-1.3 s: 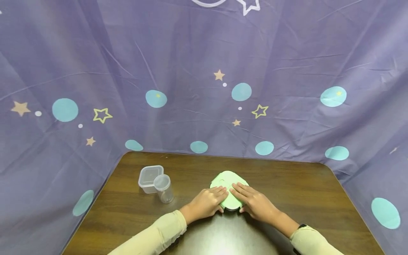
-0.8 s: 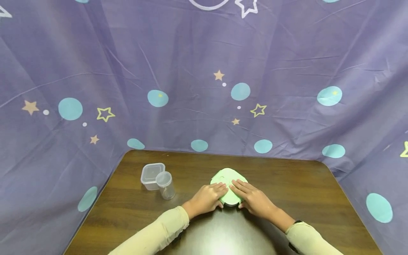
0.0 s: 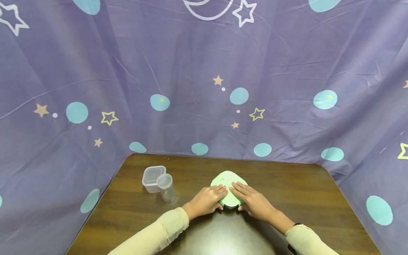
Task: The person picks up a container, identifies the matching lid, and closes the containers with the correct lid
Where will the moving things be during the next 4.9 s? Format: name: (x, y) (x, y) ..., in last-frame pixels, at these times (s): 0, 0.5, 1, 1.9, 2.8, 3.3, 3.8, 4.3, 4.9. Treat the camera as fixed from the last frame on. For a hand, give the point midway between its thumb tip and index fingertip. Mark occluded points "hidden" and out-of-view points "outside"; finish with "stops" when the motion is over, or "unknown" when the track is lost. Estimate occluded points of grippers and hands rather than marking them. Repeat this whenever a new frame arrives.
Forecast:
black container with light green lid: (229, 189) (229, 189) (228, 189) (228, 191) (229, 191) (230, 190) (230, 190) (228, 190) (220, 188)
left hand: (221, 200) (222, 200) (220, 199) (218, 198) (217, 192) (218, 192) (219, 190) (216, 190) (209, 189)
right hand: (230, 199) (230, 199) (228, 199) (224, 201) (229, 195) (232, 192) (231, 192) (229, 192) (222, 191)

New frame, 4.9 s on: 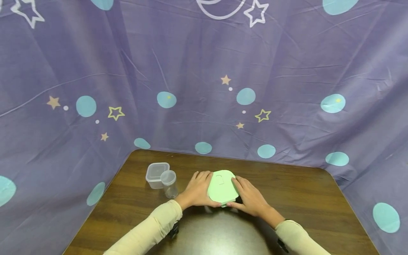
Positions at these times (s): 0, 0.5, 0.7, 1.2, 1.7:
black container with light green lid: (223, 188) (218, 185) (215, 184) (210, 182) (207, 182)
left hand: (212, 188) (207, 186) (204, 185) (198, 183) (195, 181)
right hand: (225, 191) (220, 188) (217, 187) (211, 186) (208, 185)

